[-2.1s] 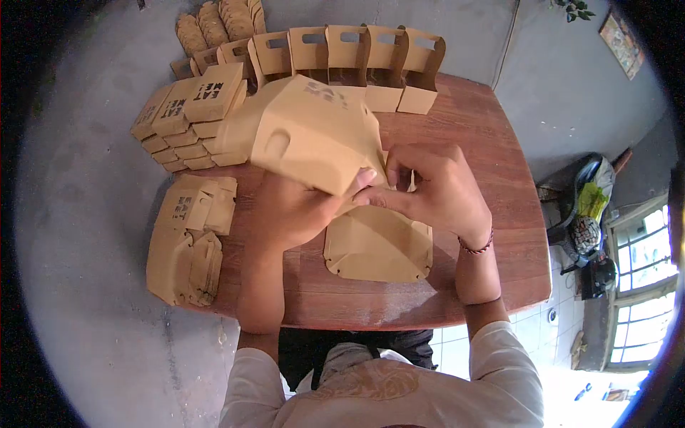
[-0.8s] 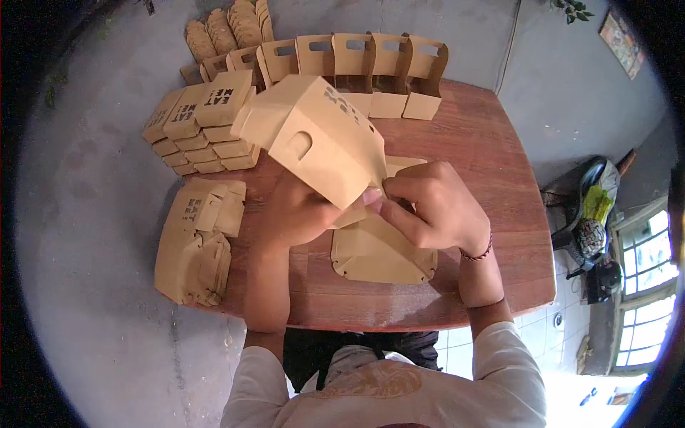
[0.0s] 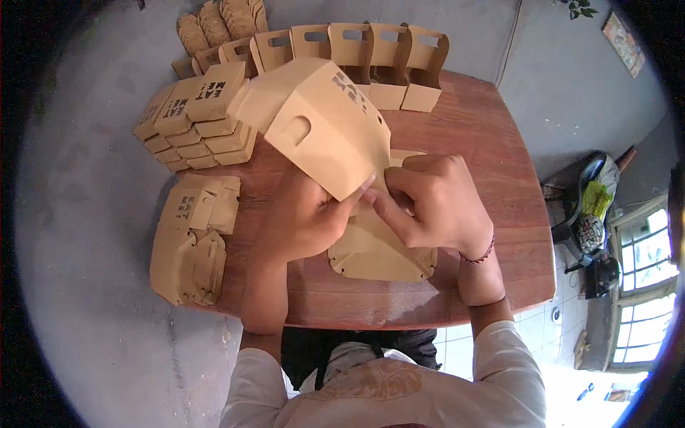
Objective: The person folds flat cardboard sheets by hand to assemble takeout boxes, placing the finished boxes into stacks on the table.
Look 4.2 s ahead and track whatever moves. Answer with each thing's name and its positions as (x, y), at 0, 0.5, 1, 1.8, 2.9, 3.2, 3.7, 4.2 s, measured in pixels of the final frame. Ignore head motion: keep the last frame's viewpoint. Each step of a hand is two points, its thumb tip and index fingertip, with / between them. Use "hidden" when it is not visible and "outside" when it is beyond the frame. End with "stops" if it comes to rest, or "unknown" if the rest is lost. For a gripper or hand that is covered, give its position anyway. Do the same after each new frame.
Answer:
brown cardboard takeout box: (330, 134) (330, 166) (333, 171) (336, 127) (328, 143) (325, 144) (319, 145) (322, 135)
left hand: (366, 182)/(369, 164) (353, 196)/(354, 167) (318, 211)/(324, 160) (364, 179)/(347, 164) (354, 153)/(350, 135) (356, 156)/(353, 152) (349, 150)/(340, 145) (343, 153)/(327, 136)
right hand: (373, 195)/(402, 202) (383, 203)/(411, 211) (396, 191)/(420, 202) (391, 155)/(410, 151) (373, 179)/(387, 174) (383, 179)/(391, 175) (378, 170)/(388, 164) (374, 171)/(380, 165)

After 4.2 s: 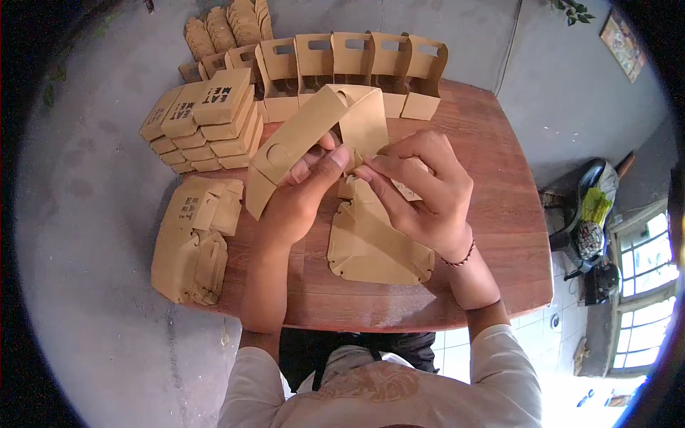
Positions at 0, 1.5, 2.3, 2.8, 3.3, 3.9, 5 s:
brown cardboard takeout box: (324, 139) (359, 141) (383, 141) (397, 155) (405, 153) (376, 206) (368, 193)
left hand: (343, 156)/(328, 140) (363, 194)/(370, 186) (369, 188)/(377, 163) (376, 205)/(373, 185) (372, 187)/(371, 174) (343, 118)/(357, 116) (362, 141)/(367, 120)
right hand: (372, 173)/(378, 168) (385, 187)/(386, 157) (418, 153)/(420, 144) (426, 132)/(430, 135) (440, 131)/(444, 133) (404, 169)/(409, 158) (388, 147)/(399, 146)

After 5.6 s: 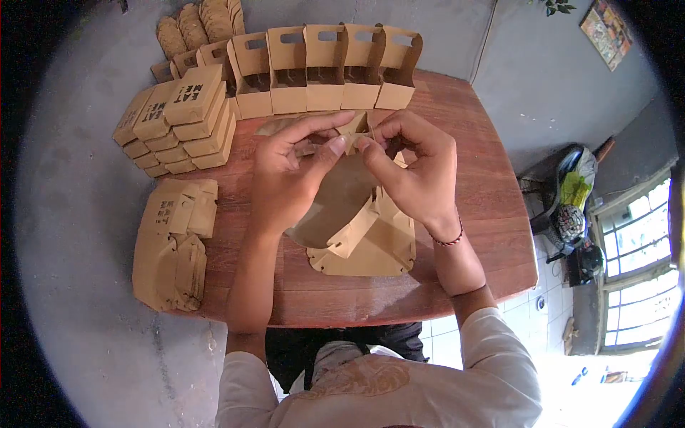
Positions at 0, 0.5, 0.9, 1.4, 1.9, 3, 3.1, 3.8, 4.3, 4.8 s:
brown cardboard takeout box: (340, 190) (341, 185) (346, 191) (345, 181) (344, 169) (344, 144) (341, 145) (337, 164) (346, 175) (344, 170)
left hand: (342, 140)/(347, 114) (336, 145)/(346, 115) (344, 150)/(334, 126) (346, 155)/(334, 145) (340, 151)/(338, 147) (267, 109)/(267, 87) (254, 108)/(268, 89) (312, 124)/(311, 107) (329, 130)/(326, 119) (315, 127)/(308, 125)
right hand: (366, 147)/(372, 143) (352, 157)/(371, 146) (351, 176)/(353, 124) (363, 167)/(355, 131) (363, 165)/(356, 120) (446, 119)/(444, 69) (437, 123)/(432, 70) (368, 110)/(352, 125) (370, 123)/(365, 136) (364, 132)/(364, 131)

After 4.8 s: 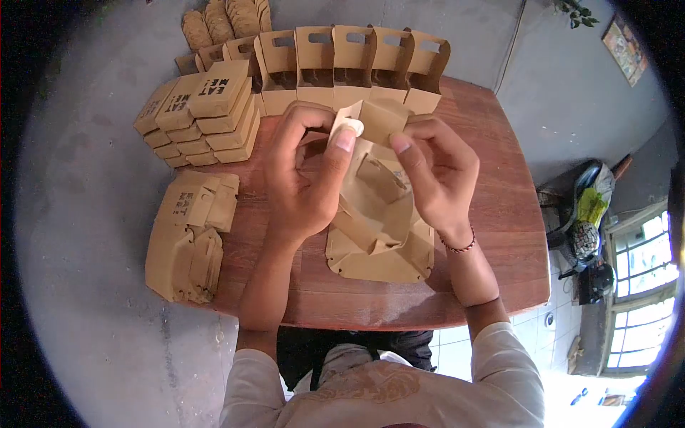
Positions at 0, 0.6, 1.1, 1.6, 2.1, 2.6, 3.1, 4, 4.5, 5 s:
brown cardboard takeout box: (375, 177) (387, 166) (390, 164) (392, 167) (392, 174) (390, 175) (392, 179) (352, 192) (356, 201) (399, 138)
left hand: (350, 131)/(342, 129) (369, 145)/(356, 138) (367, 144)/(357, 134) (368, 151)/(359, 145) (377, 163)/(361, 139) (381, 160)/(371, 130) (375, 165)/(371, 122) (294, 132)/(304, 87) (291, 139)/(279, 74) (344, 237)/(290, 77)
right hand: (396, 139)/(396, 138) (384, 148)/(389, 143) (388, 149)/(394, 145) (387, 150)/(389, 145) (392, 144)/(394, 135) (388, 145)/(389, 137) (373, 174)/(374, 161) (406, 288)/(382, 253) (417, 159)/(409, 127) (503, 110)/(501, 83)

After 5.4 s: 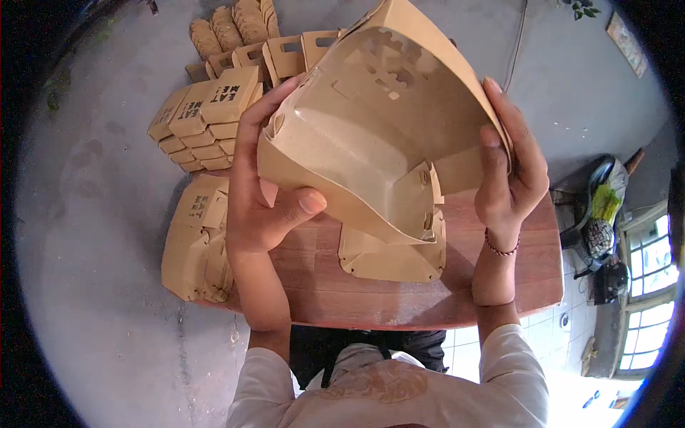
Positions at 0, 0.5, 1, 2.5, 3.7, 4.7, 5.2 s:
brown cardboard takeout box: (380, 128) (350, 145) (339, 145) (353, 153) (286, 139) stops
left hand: (327, 201)/(281, 81) (334, 173)/(270, 83) (289, 131)/(264, 93) (351, 202)/(303, 115) (375, 272)/(361, 212) (378, 244)/(380, 202) (407, 280)/(429, 242)
right hand: (479, 126)/(486, 85) (397, 191)/(418, 123) (382, 208)/(395, 133) (410, 192)/(405, 115) (292, 133)/(309, 124) (376, 141)/(385, 129) (456, 172)/(457, 172)

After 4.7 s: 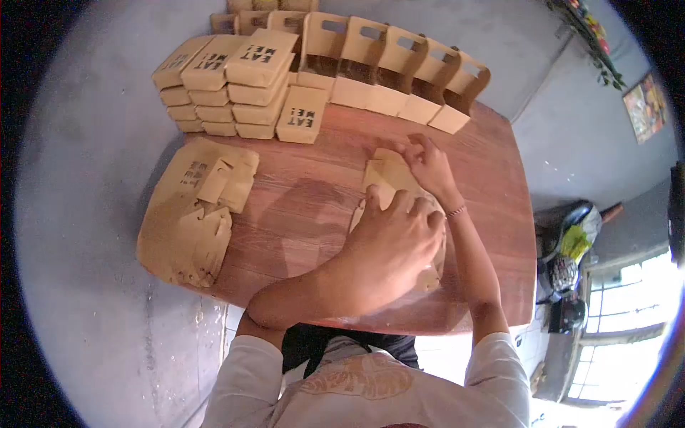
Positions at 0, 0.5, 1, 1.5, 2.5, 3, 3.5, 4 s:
flat die-cut cardboard sheet: (391, 187) (391, 187) (389, 205) (389, 202) (390, 206) (380, 87) (419, 149) (440, 139)
left hand: (417, 255)/(427, 215) (408, 287)/(434, 253) (412, 265)/(423, 258) (416, 258)/(418, 257) (422, 252)/(413, 245) (404, 80)/(378, 68) (425, 146)/(404, 112) (464, 255)/(476, 172)
right hand: (405, 147)/(413, 137) (463, 192)/(462, 192) (460, 195)/(459, 194) (459, 197)/(455, 197) (462, 195)/(461, 189) (487, 205)/(502, 185) (492, 198)/(510, 188) (506, 198)/(516, 193)

